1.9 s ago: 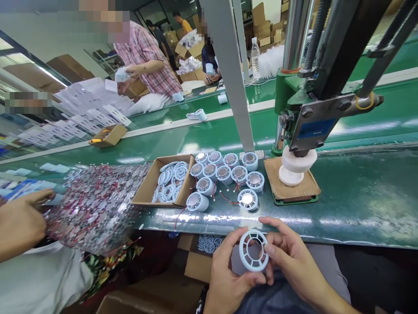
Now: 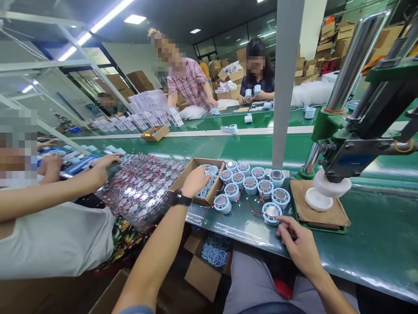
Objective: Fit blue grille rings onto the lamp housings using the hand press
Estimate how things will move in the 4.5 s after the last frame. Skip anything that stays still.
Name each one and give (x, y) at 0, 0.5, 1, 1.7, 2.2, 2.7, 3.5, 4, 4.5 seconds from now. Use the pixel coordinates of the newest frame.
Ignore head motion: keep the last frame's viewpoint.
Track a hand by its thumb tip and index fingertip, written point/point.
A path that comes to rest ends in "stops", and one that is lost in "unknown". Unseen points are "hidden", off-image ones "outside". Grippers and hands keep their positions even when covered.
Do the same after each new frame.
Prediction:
light blue grille ring: hidden hidden (259, 246) (276, 292) (276, 282) (271, 260) (271, 258) (272, 262) (273, 267)
left hand: (213, 177)/(211, 173) (217, 172)/(215, 167) (256, 238)/(251, 253) outside/(264, 263) outside/(265, 252) (292, 289)/(261, 243) (281, 282)/(258, 243) (283, 292)/(261, 253) (290, 308)/(263, 254)
right hand: (280, 226)/(273, 223) (280, 226)/(273, 224) (280, 256)/(271, 229) (298, 310)/(284, 252) (291, 299)/(274, 259) (286, 266)/(274, 240) (283, 270)/(274, 243) (282, 263)/(274, 249) (277, 257)/(269, 248)

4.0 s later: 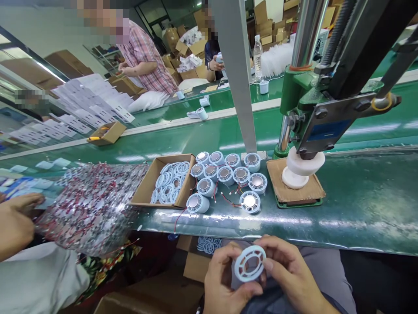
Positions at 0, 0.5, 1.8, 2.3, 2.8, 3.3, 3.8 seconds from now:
light blue grille ring: (250, 263) (252, 267) (254, 274) (257, 269) (290, 296) (279, 284) (282, 286)
left hand: (262, 299)/(238, 255) outside/(242, 253) outside/(249, 257) outside/(247, 252) (284, 294)/(281, 297) (270, 256)/(269, 290) (280, 271)/(277, 291)
right hand: (261, 262)/(252, 246) (256, 255)/(247, 246) (255, 257)/(244, 253) (259, 254)/(247, 251) (291, 289)/(278, 285) (289, 283)/(278, 287) (286, 278)/(283, 288)

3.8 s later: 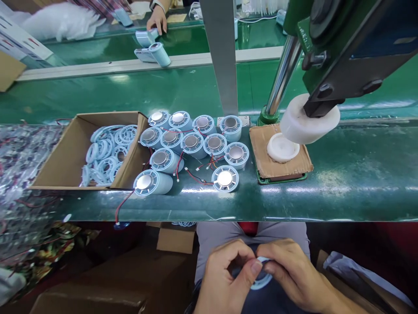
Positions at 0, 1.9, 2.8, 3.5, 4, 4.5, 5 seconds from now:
light blue grille ring: hidden hidden (187, 233) (234, 251) (234, 256) (232, 266) (236, 280)
right hand: (266, 268)/(259, 272) (250, 206)/(241, 195) (234, 228)/(226, 199) (246, 258)/(231, 234) (255, 251)/(236, 233) (259, 260)/(240, 231) (249, 258)/(225, 245)

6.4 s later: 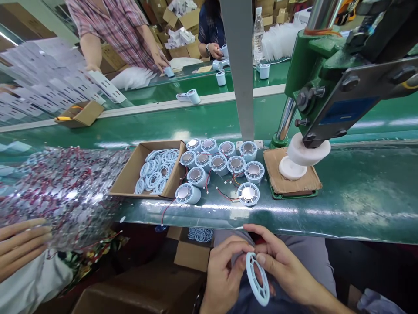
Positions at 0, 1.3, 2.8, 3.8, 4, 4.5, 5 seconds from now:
light blue grille ring: (257, 278) (254, 261) hidden hidden hidden hidden hidden
light blue grille ring: hidden hidden hidden (233, 232) (247, 241) (245, 247) (249, 256)
left hand: (251, 252)/(255, 255) (245, 272)/(254, 261) (171, 229)/(169, 228) (229, 242)/(232, 225) (245, 253)/(237, 218) (259, 276)/(226, 223) (264, 301)/(213, 224)
right hand: (255, 254)/(239, 231) (272, 260)/(261, 230) (260, 232)/(252, 224) (261, 232)/(252, 213) (260, 244)/(249, 224) (258, 257)/(245, 230) (259, 270)/(246, 234)

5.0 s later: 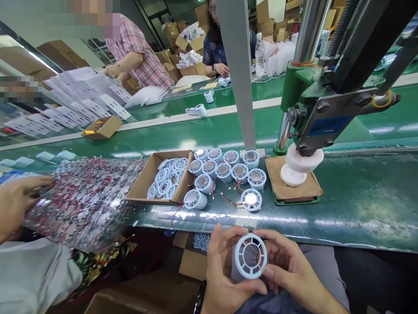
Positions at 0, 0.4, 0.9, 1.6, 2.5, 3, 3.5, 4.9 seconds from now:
light blue grille ring: (251, 256) (252, 257) (253, 259) (252, 258) (251, 260) (252, 259) (258, 262) (257, 279)
left hand: (264, 297)/(218, 224) (264, 302)/(218, 227) (261, 298)/(214, 229) (262, 300)/(218, 224) (264, 313)/(218, 224) (270, 301)/(222, 234) (272, 312)/(230, 237) (252, 257)/(252, 272)
right hand: (260, 270)/(248, 237) (260, 269)/(250, 238) (263, 276)/(253, 235) (261, 284)/(249, 236) (263, 279)/(248, 239) (262, 273)/(249, 238) (262, 260)/(253, 247) (253, 267)/(265, 285)

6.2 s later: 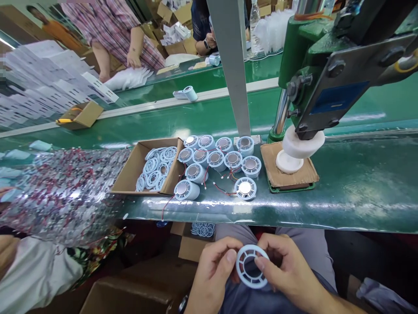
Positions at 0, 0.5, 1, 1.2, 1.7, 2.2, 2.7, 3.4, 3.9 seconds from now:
light blue grille ring: (252, 266) (248, 275) (252, 275) (256, 279) (253, 270) (253, 268) (259, 248) (255, 252) (255, 250)
left hand: (235, 247)/(243, 260) (251, 241)/(245, 260) (250, 239)/(250, 260) (243, 238)/(253, 253) (237, 246)/(250, 248) (241, 255)/(251, 257) (255, 285)/(244, 232) (249, 250)/(250, 247) (234, 234)/(251, 245)
right hand: (245, 261)/(258, 268) (246, 273)/(253, 276) (249, 269)/(249, 277) (257, 264)/(253, 272) (253, 266)/(252, 273) (259, 268)/(250, 274) (264, 239)/(261, 247) (257, 252)/(255, 260) (253, 250)/(252, 256)

